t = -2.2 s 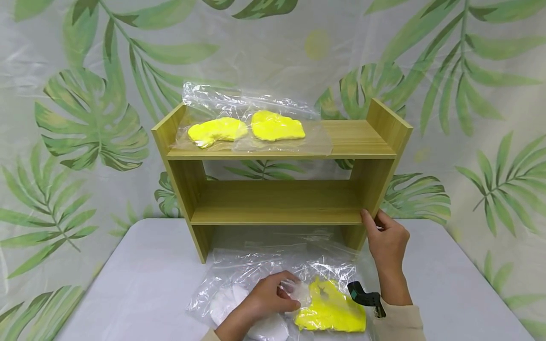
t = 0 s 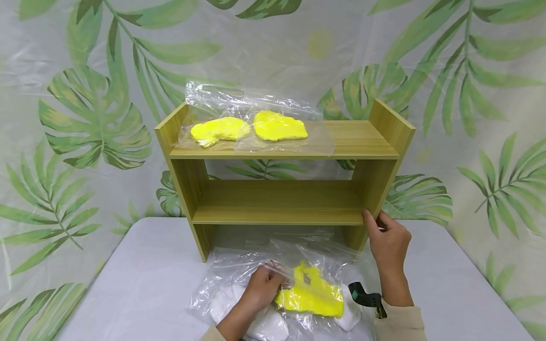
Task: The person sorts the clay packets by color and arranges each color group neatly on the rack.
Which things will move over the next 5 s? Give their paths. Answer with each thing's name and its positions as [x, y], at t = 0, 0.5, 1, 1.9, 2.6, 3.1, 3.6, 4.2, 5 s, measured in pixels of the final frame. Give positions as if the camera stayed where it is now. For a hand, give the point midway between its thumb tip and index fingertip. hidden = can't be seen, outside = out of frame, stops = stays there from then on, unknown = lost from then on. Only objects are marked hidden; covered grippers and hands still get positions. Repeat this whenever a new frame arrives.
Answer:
bag of yellow clay: [311, 291] [304, 286] [306, 286] [304, 281] [301, 275] [301, 269] [297, 248] [303, 212] [312, 144]
left hand: [291, 274] [285, 268] [292, 281] [291, 283] [285, 267] [281, 258] [282, 239] [286, 203] [289, 170]

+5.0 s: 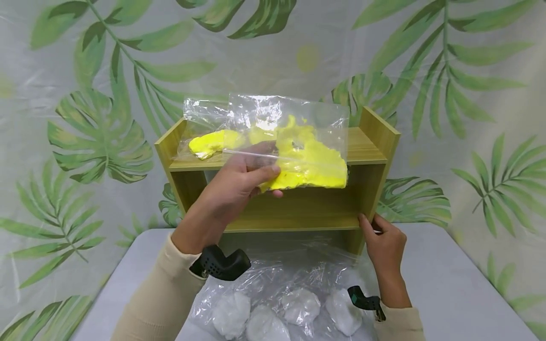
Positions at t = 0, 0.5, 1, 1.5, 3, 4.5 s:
bag of yellow clay: [300, 152] [307, 114] [320, 108] [334, 120] [330, 136] [333, 141]
left hand: [280, 177] [297, 125] [314, 109] [313, 125] [296, 122] [238, 205]

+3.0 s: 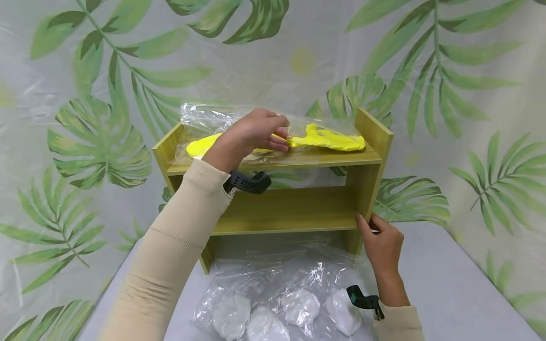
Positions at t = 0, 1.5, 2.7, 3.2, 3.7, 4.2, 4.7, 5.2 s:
bag of white clay: [232, 311] [232, 311] [232, 311] [232, 311] [232, 311] [228, 311] [231, 308] [233, 298]
left hand: [291, 124] [235, 208] [209, 256] [210, 274] [210, 290] [212, 301] [221, 294] [220, 284]

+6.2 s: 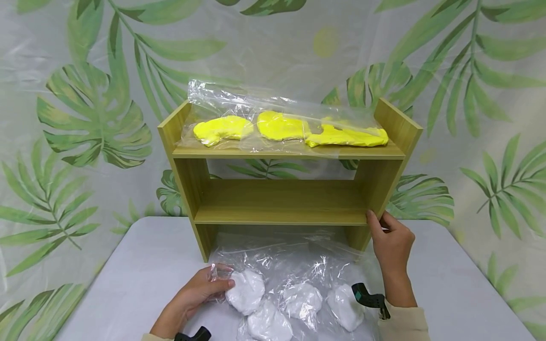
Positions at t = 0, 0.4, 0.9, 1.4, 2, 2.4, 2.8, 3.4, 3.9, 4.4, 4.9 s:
bag of white clay: [247, 286] [248, 287] [249, 289] [250, 290] [252, 287] [258, 291] [263, 295] [254, 263] [252, 227] [244, 202] [237, 198]
left hand: [239, 275] [242, 275] [243, 280] [243, 281] [246, 277] [250, 280] [254, 283] [243, 255] [241, 224] [237, 194] [233, 190]

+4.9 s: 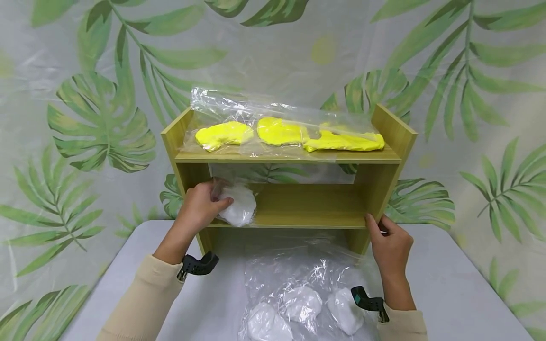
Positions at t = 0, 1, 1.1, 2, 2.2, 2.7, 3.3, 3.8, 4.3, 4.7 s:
left hand: [234, 194] [225, 184] [224, 182] [223, 188] [226, 197] [228, 225] [234, 255] [244, 265] [250, 295] [250, 310]

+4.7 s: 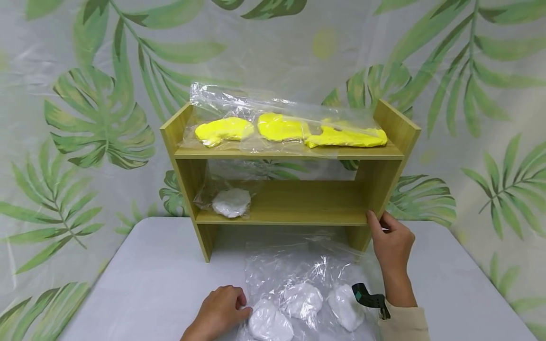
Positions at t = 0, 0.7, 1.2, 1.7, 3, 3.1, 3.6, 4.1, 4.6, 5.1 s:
bag of white clay: [270, 318] [271, 317] [264, 309] [261, 307] [259, 306] [259, 306] [259, 306] [263, 306] [268, 307] [273, 310]
left hand: [251, 306] [250, 304] [249, 289] [251, 287] [259, 293] [259, 294] [259, 292] [262, 292] [267, 292] [270, 296]

